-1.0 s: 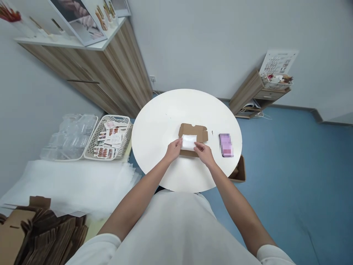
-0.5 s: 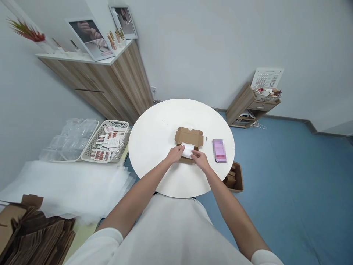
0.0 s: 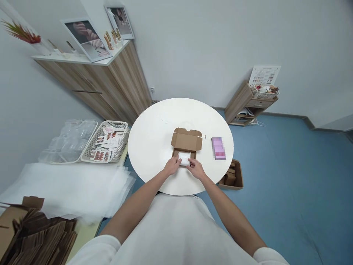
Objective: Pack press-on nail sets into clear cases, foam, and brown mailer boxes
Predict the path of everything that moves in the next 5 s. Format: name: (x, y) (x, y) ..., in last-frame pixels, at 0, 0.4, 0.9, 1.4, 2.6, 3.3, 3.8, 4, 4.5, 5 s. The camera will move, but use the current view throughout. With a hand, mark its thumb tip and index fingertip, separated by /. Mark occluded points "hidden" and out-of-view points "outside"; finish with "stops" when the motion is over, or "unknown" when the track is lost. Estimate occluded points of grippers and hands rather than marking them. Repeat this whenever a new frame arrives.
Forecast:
brown cardboard mailer box: (186, 147) (186, 147) (186, 147) (186, 147) (185, 157) (184, 161) (182, 160) (182, 157) stops
left hand: (181, 160)/(181, 160) (178, 168)/(180, 157) (176, 167)/(179, 161) (170, 147)/(168, 145) (171, 151)/(175, 157) (174, 166)/(168, 158) (173, 176)/(171, 161) (173, 165)/(170, 155) (172, 156)/(171, 151) (173, 157)/(172, 149)
right hand: (188, 167)/(187, 160) (187, 169)/(186, 162) (190, 169)/(188, 163) (202, 147)/(202, 147) (202, 154)/(196, 156) (196, 167)/(199, 161) (192, 175)/(195, 162) (196, 164)/(196, 157) (197, 150)/(198, 159) (197, 152)/(194, 154)

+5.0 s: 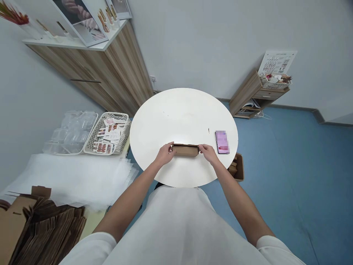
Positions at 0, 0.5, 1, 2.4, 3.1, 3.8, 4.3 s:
brown cardboard mailer box: (186, 150) (185, 151) (186, 151) (190, 167) (201, 172) (233, 165) (233, 165)
left hand: (175, 151)/(174, 143) (173, 144)/(175, 149) (172, 148)/(172, 144) (175, 162)/(172, 154) (212, 161)/(206, 156) (248, 173)/(242, 167) (205, 160)/(203, 157)
right hand: (200, 146)/(197, 148) (199, 146)/(197, 149) (199, 150)/(198, 147) (196, 165)/(199, 161) (231, 170)/(230, 166) (267, 186)/(266, 184) (223, 162)/(220, 159)

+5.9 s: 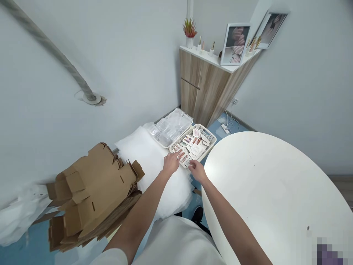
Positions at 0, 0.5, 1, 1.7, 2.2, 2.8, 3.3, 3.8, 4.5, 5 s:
card of reddish press-on nails: (180, 154) (181, 153) (187, 153) (251, 228) (273, 260) (272, 258) (268, 257) (249, 231) (214, 176) (212, 171)
left hand: (178, 160)/(180, 153) (177, 154)/(180, 151) (185, 151)/(184, 150) (241, 226)/(238, 222) (265, 249)/(262, 245) (261, 260)/(257, 245) (256, 259)/(262, 243) (239, 232)/(243, 217) (208, 179)/(211, 168) (207, 177)/(210, 167)
right hand: (190, 167)/(189, 162) (185, 159)/(185, 152) (191, 154)/(195, 148) (265, 234)/(261, 227) outside/(283, 264) outside outside/(279, 256) (250, 245)/(259, 228) (215, 183)/(220, 173) (213, 180)/(219, 170)

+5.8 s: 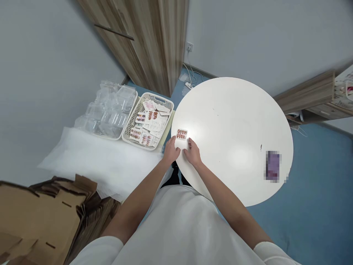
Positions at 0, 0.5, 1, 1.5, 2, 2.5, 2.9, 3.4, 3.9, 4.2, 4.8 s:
clear hinged plastic case: hidden hidden hidden hidden (107, 123) (105, 119) (134, 152) (205, 191) (248, 200) (257, 203) (255, 196)
left hand: (177, 149)/(176, 136) (165, 178)/(163, 166) (120, 163)/(113, 153) (100, 129)/(97, 121) (107, 128)/(106, 121) (105, 125)/(102, 119) (129, 153)/(131, 143) (198, 195)/(196, 168) (239, 210)/(243, 186) (247, 210)/(250, 187) (247, 206)/(247, 182)
right hand: (185, 150)/(189, 139) (180, 160)/(178, 152) (136, 157)/(135, 152) (112, 130)/(116, 121) (112, 126)/(115, 119) (115, 122)/(119, 118) (145, 152)/(150, 137) (217, 196)/(216, 179) (257, 206)/(253, 187) (257, 217)/(258, 201) (256, 209)/(256, 196)

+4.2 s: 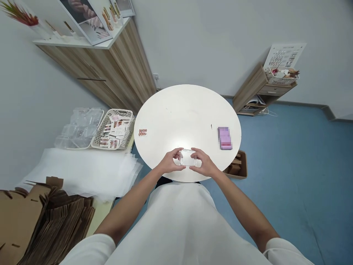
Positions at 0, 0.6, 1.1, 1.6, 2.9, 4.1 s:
clear hinged plastic case: (188, 158) (189, 155) (187, 153) (186, 149) (187, 148) (187, 146)
left hand: (185, 167)/(185, 149) (186, 165)/(186, 148) (181, 159)/(182, 152) (180, 160)/(181, 153) (180, 160)/(180, 152) (140, 138)/(137, 130)
right hand: (192, 169)/(191, 158) (192, 165)/(192, 156) (190, 158)/(191, 150) (195, 147)/(192, 144) (190, 159)/(190, 153) (150, 141)/(152, 133)

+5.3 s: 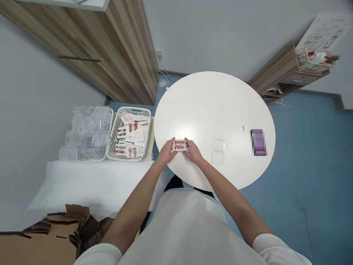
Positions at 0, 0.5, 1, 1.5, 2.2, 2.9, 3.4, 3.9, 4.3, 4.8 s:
card of reddish press-on nails: (179, 145) (214, 161) (218, 157) (217, 157) (219, 161) (229, 167) (232, 166) (232, 161) (233, 161) (218, 157)
clear hinged plastic case: (218, 152) (218, 152) (218, 152) (218, 151) (219, 157) (229, 162) (232, 164) (232, 161) (233, 160) (218, 157)
left hand: (176, 151)/(175, 137) (210, 167)/(211, 153) (213, 163)/(215, 151) (212, 163)/(215, 151) (216, 163)/(213, 157) (223, 169)/(219, 161) (225, 167)/(221, 161) (224, 164)/(220, 158) (228, 166)/(222, 157) (214, 163)/(208, 155)
right hand: (184, 151)/(185, 137) (218, 168)/(218, 154) (221, 164)/(220, 152) (221, 164)/(221, 151) (224, 167)/(224, 155) (240, 160)/(234, 154) (244, 161)/(239, 156) (244, 164)/(237, 158) (241, 166)/(237, 159) (226, 161)/(224, 155)

